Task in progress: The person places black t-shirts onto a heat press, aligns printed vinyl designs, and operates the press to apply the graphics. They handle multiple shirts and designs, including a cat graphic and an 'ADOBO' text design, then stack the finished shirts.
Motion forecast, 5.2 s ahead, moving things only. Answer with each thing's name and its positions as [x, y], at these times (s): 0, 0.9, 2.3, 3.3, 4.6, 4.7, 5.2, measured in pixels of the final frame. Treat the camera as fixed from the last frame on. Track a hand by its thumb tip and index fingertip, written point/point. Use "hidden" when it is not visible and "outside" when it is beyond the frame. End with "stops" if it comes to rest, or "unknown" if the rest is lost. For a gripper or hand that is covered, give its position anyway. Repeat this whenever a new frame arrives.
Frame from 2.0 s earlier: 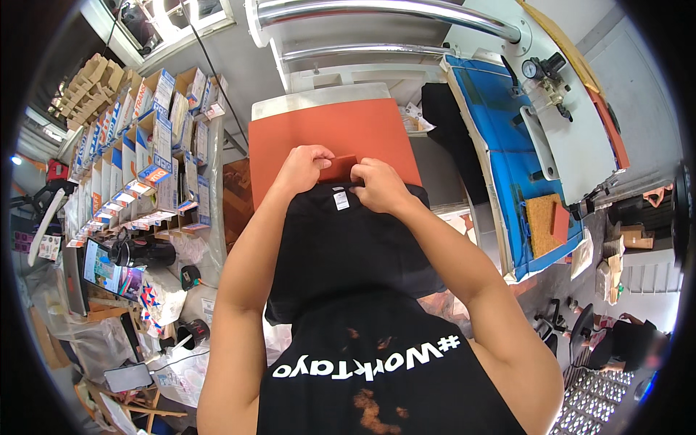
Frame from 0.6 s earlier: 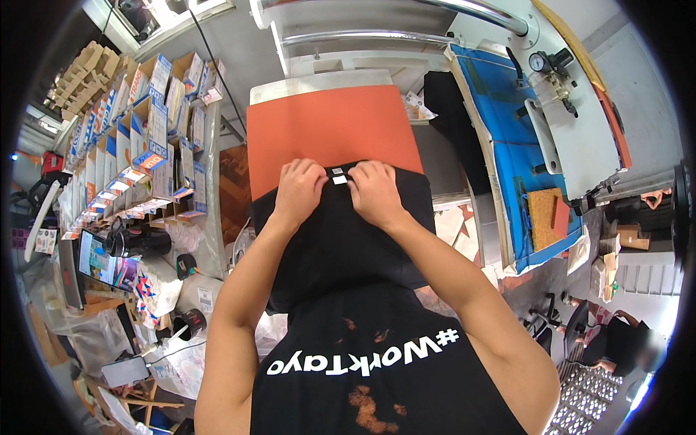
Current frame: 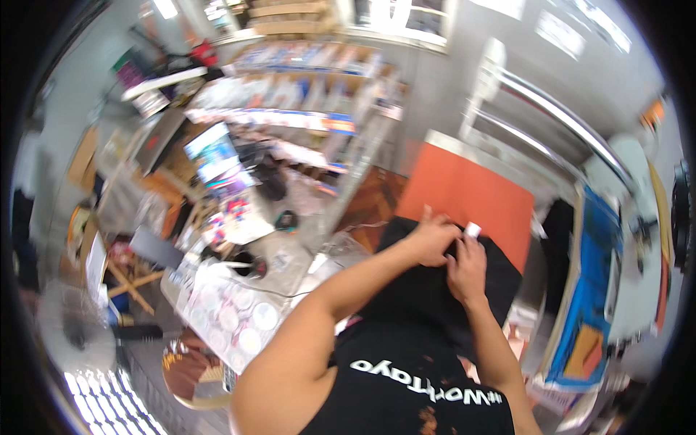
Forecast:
plain black t-shirt: [446, 285] [431, 289] stops
gray neck label transfer: hidden hidden hidden [207, 73] [463, 250] stops
left hand: [446, 258]/[456, 237] [214, 101]/[211, 102] [219, 97]/[216, 97] [192, 82]/[190, 82] [440, 262]/[435, 259] [441, 262]/[440, 256] [436, 263]/[452, 256]
right hand: [450, 258]/[460, 241] [455, 261]/[466, 245] [455, 261]/[465, 245] [448, 256]/[459, 239] [472, 277]/[475, 279] [470, 277]/[475, 269] [466, 278]/[468, 260]

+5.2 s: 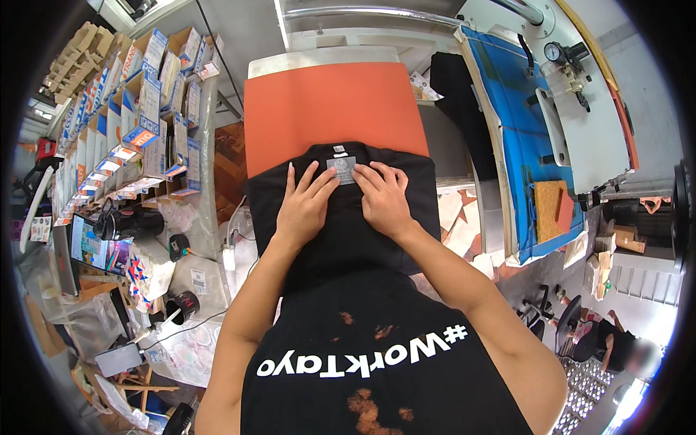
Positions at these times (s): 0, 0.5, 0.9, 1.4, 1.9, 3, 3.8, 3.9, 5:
plain black t-shirt: [343, 223] [343, 223] [343, 223] [349, 215] [415, 273] stops
black ADOBO t-shirt: hidden hidden hidden hidden hidden [533, 142] [533, 142] [533, 142] [588, 274]
sliding heat press head with blue plate: [550, 125] [550, 125] [550, 125] [550, 125] [549, 123] [432, 154] [457, 203] stops
left hand: [324, 197]/[336, 181] [326, 196]/[335, 181] [326, 196]/[334, 182] [296, 175]/[303, 164] [239, 267]/[239, 263] [276, 301]/[279, 302] [492, 215]/[490, 209] [485, 197]/[484, 189] [620, 279]/[621, 273]
right hand: [367, 194]/[357, 174] [368, 193]/[358, 173] [369, 193]/[358, 173] [407, 178]/[400, 164] [578, 190]/[586, 193] [431, 236]/[522, 185] [482, 320]/[483, 317] [484, 320]/[484, 318] [566, 288]/[570, 287]

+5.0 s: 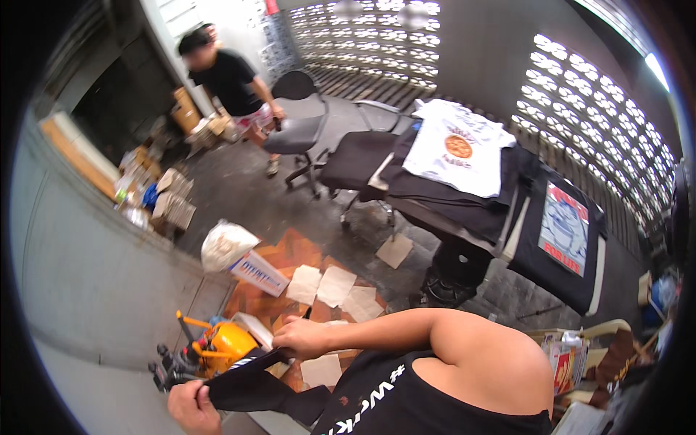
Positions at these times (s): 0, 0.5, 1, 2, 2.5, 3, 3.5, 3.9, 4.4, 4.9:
black ADOBO t-shirt: [256, 386] [385, 221] [488, 74] [457, 155] stops
left hand: [206, 387]/[199, 384] [262, 203]/[261, 206] [377, 75]/[380, 78] [388, 362]/[387, 365] [383, 372]/[384, 372] [431, 389]/[432, 388] [426, 366]/[428, 368] [471, 341]/[468, 342] [465, 365]/[463, 364] [461, 358]/[462, 356]
right hand: [288, 353]/[281, 348] [463, 207]/[455, 205] [535, 109]/[539, 108] [449, 163]/[450, 154] [440, 306]/[441, 307] [511, 307]/[511, 307] [547, 245]/[553, 235] unknown

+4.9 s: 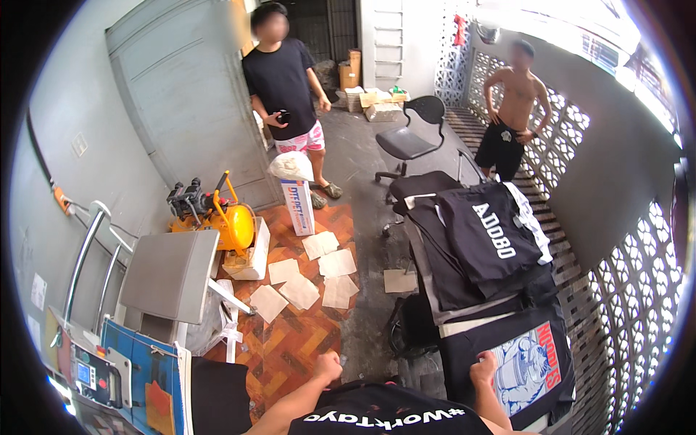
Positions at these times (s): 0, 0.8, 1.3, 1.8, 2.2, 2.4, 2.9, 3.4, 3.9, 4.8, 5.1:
plain black t-shirt: [220, 396] [220, 396] [220, 396] [220, 396] [220, 396] [220, 396] [199, 396] [197, 402] stops
sliding heat press head with blue plate: [120, 375] [109, 369] [105, 360] [111, 337] [107, 313] [102, 310] [119, 274] [126, 260] stops
small red silicone pad: hidden hidden hidden hidden hidden hidden hidden [124, 383] [143, 324] [159, 270] [158, 268]
left hand: [335, 361]/[337, 361] [124, 394]/[118, 394] [126, 385]/[118, 382] [129, 361]/[119, 356] [133, 316]/[129, 319] [143, 307]/[135, 304] [143, 405]/[137, 402] [128, 388]/[124, 387] [140, 324]/[144, 319] outside outside
right hand: [478, 362]/[479, 357] [303, 346]/[307, 347] [309, 335]/[316, 334] [296, 311]/[298, 309] [189, 300]/[188, 301] [138, 285]/[138, 284] [137, 271]/[142, 258] [143, 249]/[152, 244] [142, 247]/[149, 250] [170, 285]/[176, 280] [173, 284]/[176, 283]

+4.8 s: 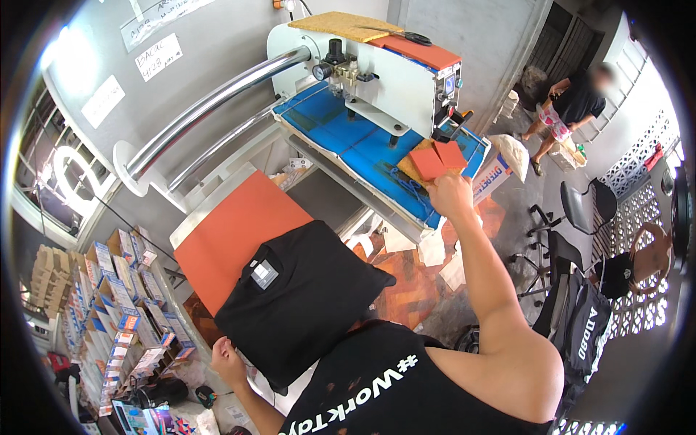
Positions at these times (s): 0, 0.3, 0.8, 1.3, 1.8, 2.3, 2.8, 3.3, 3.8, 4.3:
plain black t-shirt: [302, 299] [302, 299] [302, 301] [302, 298] [303, 298] [305, 297] [305, 306] [303, 309] [310, 338] [294, 330]
left hand: [225, 341]/[225, 338] [219, 334]/[218, 330] [226, 329]/[222, 322] [216, 327]/[214, 328] [230, 304]/[226, 304] [234, 287]/[221, 277] [227, 323]/[217, 311] [215, 336]/[210, 336] [213, 382]/[205, 377] [190, 387]/[185, 389]
right hand: [432, 189]/[439, 189] [430, 189]/[432, 189] [389, 205]/[391, 205] [317, 227]/[319, 218] [299, 244]/[298, 233] [286, 240]/[279, 225] [307, 241]/[307, 235] [322, 239]/[327, 232] [377, 248]/[372, 238] [380, 228]/[378, 223]

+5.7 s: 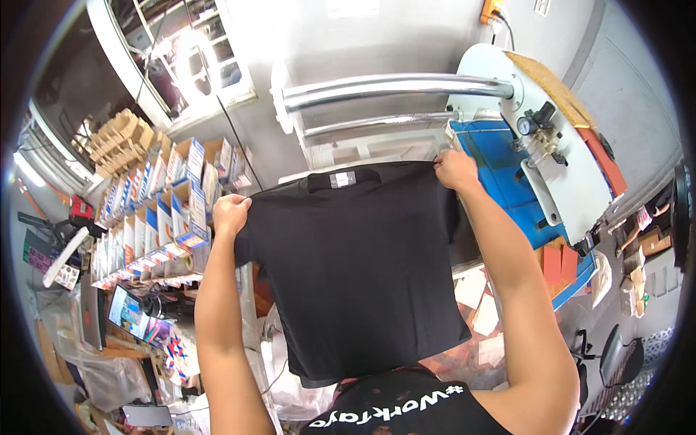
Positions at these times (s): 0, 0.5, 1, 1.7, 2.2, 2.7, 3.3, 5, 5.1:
left hand: [247, 204]/[244, 206] [266, 185]/[261, 179] [347, 268]/[334, 237] [280, 336]/[282, 339] [314, 274]/[315, 262] [288, 334]/[297, 334] [279, 360]/[280, 361] [280, 321]/[309, 327] [275, 310]/[306, 315]
right hand: [439, 164]/[439, 166] [390, 160]/[397, 152] [366, 269]/[368, 238] [459, 308]/[452, 313] [459, 306]/[455, 310] [464, 307]/[455, 308] [473, 311]/[467, 311] [455, 289]/[440, 293] [453, 275]/[435, 281]

